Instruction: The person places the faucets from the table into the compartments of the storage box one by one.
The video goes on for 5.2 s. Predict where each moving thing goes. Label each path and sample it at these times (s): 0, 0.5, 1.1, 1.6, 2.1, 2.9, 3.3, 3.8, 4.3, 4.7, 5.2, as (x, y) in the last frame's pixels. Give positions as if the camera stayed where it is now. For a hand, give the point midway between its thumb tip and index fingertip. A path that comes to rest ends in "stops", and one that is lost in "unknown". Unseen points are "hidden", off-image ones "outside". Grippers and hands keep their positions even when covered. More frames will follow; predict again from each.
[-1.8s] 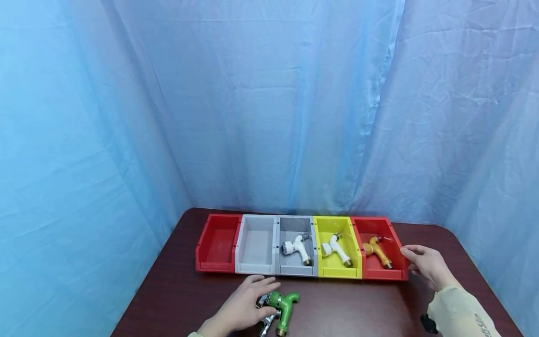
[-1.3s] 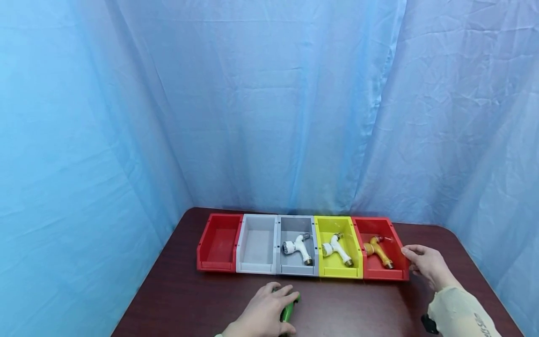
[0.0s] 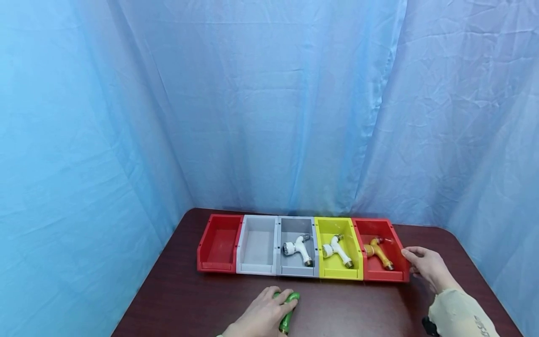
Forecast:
green faucet: (286, 311) (287, 310) (287, 307) (283, 290) (272, 264) (265, 247) stops
left hand: (296, 318) (297, 318) (298, 315) (295, 297) (282, 271) (273, 255) (271, 250) (271, 250) (271, 249) (271, 250) (271, 255)

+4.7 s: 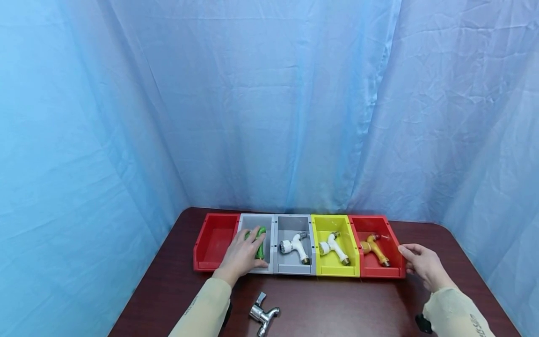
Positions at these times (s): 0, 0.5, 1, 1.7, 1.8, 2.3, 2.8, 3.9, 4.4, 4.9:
chrome metal faucet: (264, 315) (264, 315) (264, 315) (264, 315) (264, 315) (264, 315) (263, 317) (263, 316) (259, 313) (250, 298)
left hand: (268, 249) (268, 254) (269, 268) (277, 305) (279, 309) (279, 322) (280, 326) (277, 324) (275, 319) (263, 301)

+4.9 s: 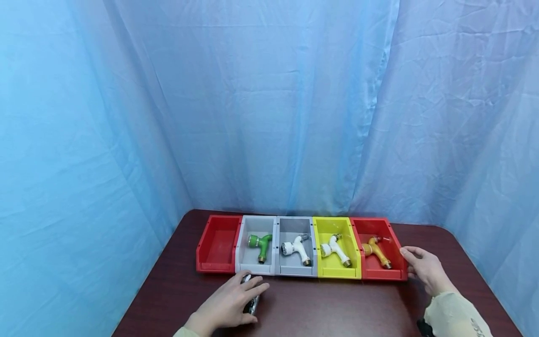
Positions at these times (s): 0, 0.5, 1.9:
chrome metal faucet: (251, 297) (234, 277) (221, 249)
left hand: (265, 301) (248, 279) (231, 249)

